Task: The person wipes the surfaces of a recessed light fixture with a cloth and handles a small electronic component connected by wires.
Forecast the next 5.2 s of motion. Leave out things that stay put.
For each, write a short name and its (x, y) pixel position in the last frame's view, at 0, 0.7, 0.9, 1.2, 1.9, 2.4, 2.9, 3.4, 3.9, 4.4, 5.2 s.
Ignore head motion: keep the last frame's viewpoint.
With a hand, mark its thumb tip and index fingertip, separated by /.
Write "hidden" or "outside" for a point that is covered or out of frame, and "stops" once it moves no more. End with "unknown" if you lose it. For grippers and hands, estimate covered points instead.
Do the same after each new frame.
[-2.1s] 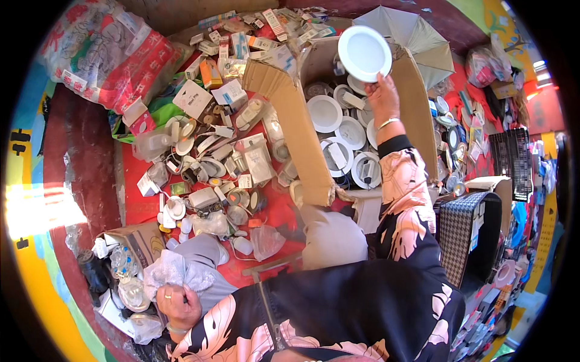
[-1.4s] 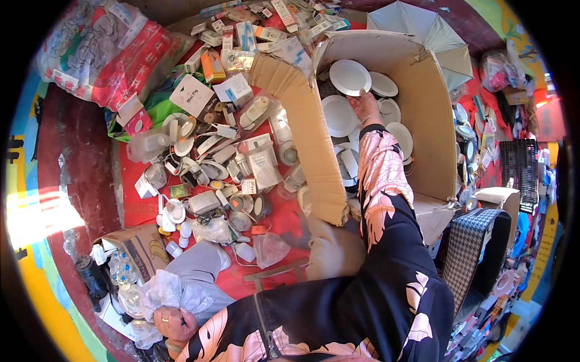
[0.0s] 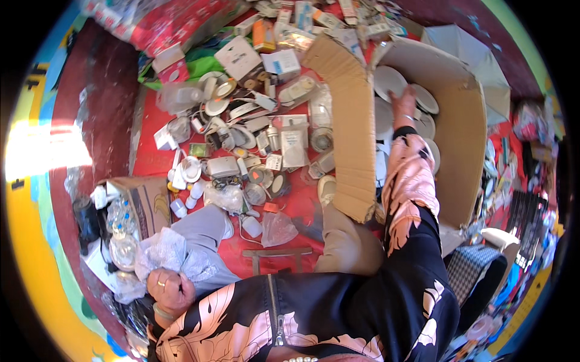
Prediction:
gray cleaning cloth: (172, 255) (157, 272) (173, 309) (218, 289) (352, 161) (303, 219) (286, 231) (321, 154) (411, 190) (188, 161) (177, 195)
white recessed light with black heat sink and wired driver: (220, 136) (220, 136) (220, 136) (220, 136) (220, 136) (227, 137) (229, 138) (235, 184) (167, 205) (206, 201) (195, 196)
left hand: (180, 273)/(178, 279) (175, 287)/(169, 293) (209, 330)/(199, 338) (246, 313)/(246, 311) (185, 168)/(186, 162) (223, 136)/(212, 134) (219, 133)/(216, 134) (209, 177)/(236, 163) (132, 194)/(158, 165) (167, 173)/(204, 154) (151, 167)/(191, 137)
right hand: (386, 90)/(407, 80) (311, 104)/(297, 78) (200, 330)/(175, 271) (230, 289)/(221, 268) (404, 154)/(369, 137) (343, 195)/(314, 193) (323, 207)/(296, 203) (360, 141)/(333, 128) (489, 186)/(490, 165) (165, 173)/(190, 97) (203, 190)/(148, 178)

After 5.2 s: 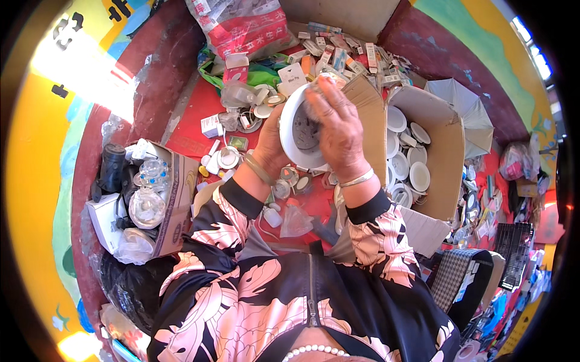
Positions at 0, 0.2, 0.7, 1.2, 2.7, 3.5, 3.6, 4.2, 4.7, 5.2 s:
gray cleaning cloth: (314, 110) (343, 108) (307, 104) (319, 114) (352, 90) (264, 110) (271, 106) (306, 143) (383, 105) (376, 106)
white recessed light with black heat sink and wired driver: (303, 127) (302, 116) (296, 117) (298, 119) (275, 106) (275, 101) (284, 102) (302, 122) (263, 101) (282, 100)
left hand: (285, 99)/(311, 96) (271, 99)/(299, 96) (274, 96)/(300, 91) (271, 95)/(299, 93) (238, 96)/(263, 80) (239, 100)/(269, 92) (248, 99)/(276, 96) (287, 103)/(306, 101) (225, 94)/(251, 77) (263, 101)/(262, 77)
right hand: (324, 115)/(310, 92) (353, 104)/(349, 86) (305, 106)/(313, 89) (339, 133)/(323, 129) (375, 86)/(363, 71) (273, 153)/(255, 136) (272, 154)/(255, 132) (323, 98)/(321, 77) (392, 95)/(385, 96) (404, 93)/(394, 88)

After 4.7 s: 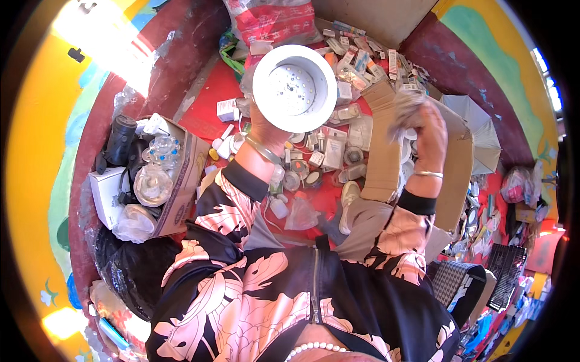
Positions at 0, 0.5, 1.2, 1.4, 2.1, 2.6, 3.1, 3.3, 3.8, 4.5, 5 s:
gray cleaning cloth: (406, 110) (400, 110) (351, 111) (340, 94) (380, 137) (366, 114) (305, 143) (318, 139) (338, 129) (363, 102) (335, 98)
white recessed light with black heat sink and wired driver: (295, 89) (317, 89) (308, 94) (315, 98) (306, 98) (284, 89) (314, 101) (322, 94) (321, 104) (306, 98) (317, 113)
left hand: (259, 75)/(286, 63) (301, 87)/(301, 64) (284, 75)/(302, 72) (292, 77)/(310, 73) (272, 77)/(295, 74) (250, 74)/(275, 65) (278, 84)/(308, 83) (297, 86)/(322, 82) (300, 89)/(321, 79) (288, 81)/(311, 78) (307, 88)/(323, 90)
right hand: (416, 103)/(409, 102) (428, 102)/(419, 96) (366, 96)/(373, 86) (343, 104)/(339, 93) (379, 108)/(374, 97) (388, 99)/(391, 81) (309, 128)/(305, 107) (340, 109)/(338, 90) (362, 101)/(353, 93) (377, 102)/(380, 78) (336, 119)/(326, 103)

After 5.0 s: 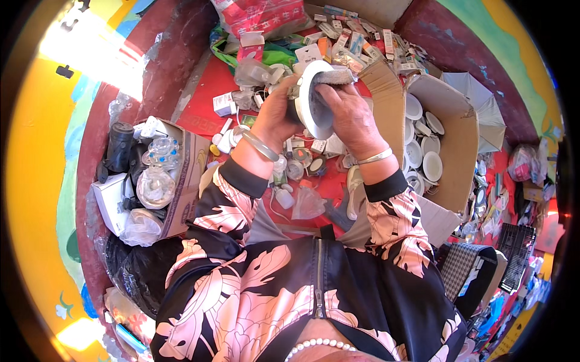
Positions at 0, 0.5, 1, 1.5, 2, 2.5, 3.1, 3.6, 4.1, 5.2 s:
gray cleaning cloth: (329, 83) (380, 121) (362, 82) (330, 84) (383, 108) (336, 68) (307, 113) (316, 119) (301, 141) (399, 67)
white recessed light with black heat sink and wired driver: (313, 100) (309, 89) (305, 87) (305, 88) (292, 80) (301, 83) (302, 86) (309, 87) (306, 84) (287, 76)
left hand: (299, 75)/(316, 76) (285, 69)/(303, 67) (278, 66)/(300, 63) (284, 70)/(295, 68) (259, 65)/(282, 56) (275, 63)/(295, 59) (273, 69)/(291, 64) (290, 68)/(312, 64) (272, 71)/(295, 65) (257, 68)/(282, 55)
right hand: (332, 105)/(321, 89) (399, 94)/(390, 79) (384, 76)/(380, 56) (326, 111)/(319, 87) (402, 89)/(393, 78) (339, 100)/(323, 67) (324, 121)/(312, 81) (330, 99)/(333, 54) (318, 123)/(319, 85) (447, 85)/(435, 64)

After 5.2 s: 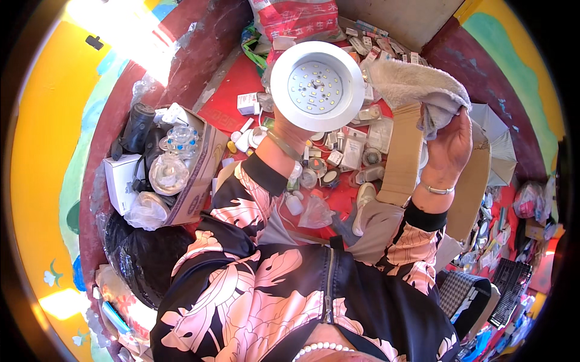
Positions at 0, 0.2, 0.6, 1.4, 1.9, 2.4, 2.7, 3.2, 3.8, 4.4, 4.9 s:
gray cleaning cloth: (424, 92) (447, 104) (335, 94) (364, 125) (386, 146) (412, 131) (416, 133) (398, 140) (384, 148) (355, 134) (383, 147)
white recessed light with black heat sink and wired driver: (317, 86) (330, 91) (364, 107) (345, 89) (364, 128) (403, 97) (398, 102) (367, 114) (355, 134) (335, 95) (352, 133)
left hand: (289, 74)/(315, 65) (300, 72)/(323, 67) (324, 90)/(349, 87) (352, 104)/(324, 67) (369, 149)/(372, 110) (369, 145)/(375, 112) (332, 91)/(335, 84) (331, 76)/(352, 87) (348, 97)/(353, 106) (293, 70)/(321, 70) (337, 90)/(345, 108)
right hand: (466, 115)/(458, 94) (471, 117)/(465, 95) (330, 125)/(336, 91) (382, 101)/(372, 89) (389, 107)/(380, 100) (431, 102)/(432, 89) (434, 107)/(433, 93) (406, 108)/(399, 92) (381, 121)/(373, 107) (377, 111)/(367, 93) (381, 114)/(372, 103)

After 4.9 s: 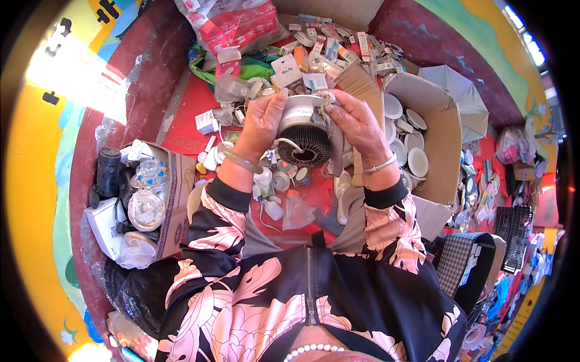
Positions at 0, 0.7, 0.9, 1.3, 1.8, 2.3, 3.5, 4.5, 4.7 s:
gray cleaning cloth: (337, 136) (331, 91) (317, 111) (329, 106) (330, 114) (327, 109) (327, 126) (319, 126) (310, 120)
white recessed light with black heat sink and wired driver: (304, 129) (276, 93) (286, 98) (301, 123) (290, 108) (294, 115) (293, 117) (262, 88) (268, 87)
left hand: (279, 91)/(292, 107) (234, 86)/(257, 79) (243, 82)/(267, 77) (271, 85)/(290, 90) (254, 77)/(277, 81) (254, 81)/(278, 84) (261, 78)/(282, 89) (230, 87)/(249, 76) (235, 86)/(251, 75)
right hand: (327, 103)/(316, 95) (334, 102)/(331, 79) (324, 110)/(319, 88) (332, 112)/(328, 96) (335, 120)/(330, 105) (334, 115)/(325, 97) (336, 118)/(324, 104) (338, 109)/(333, 92) (318, 106)/(322, 88)

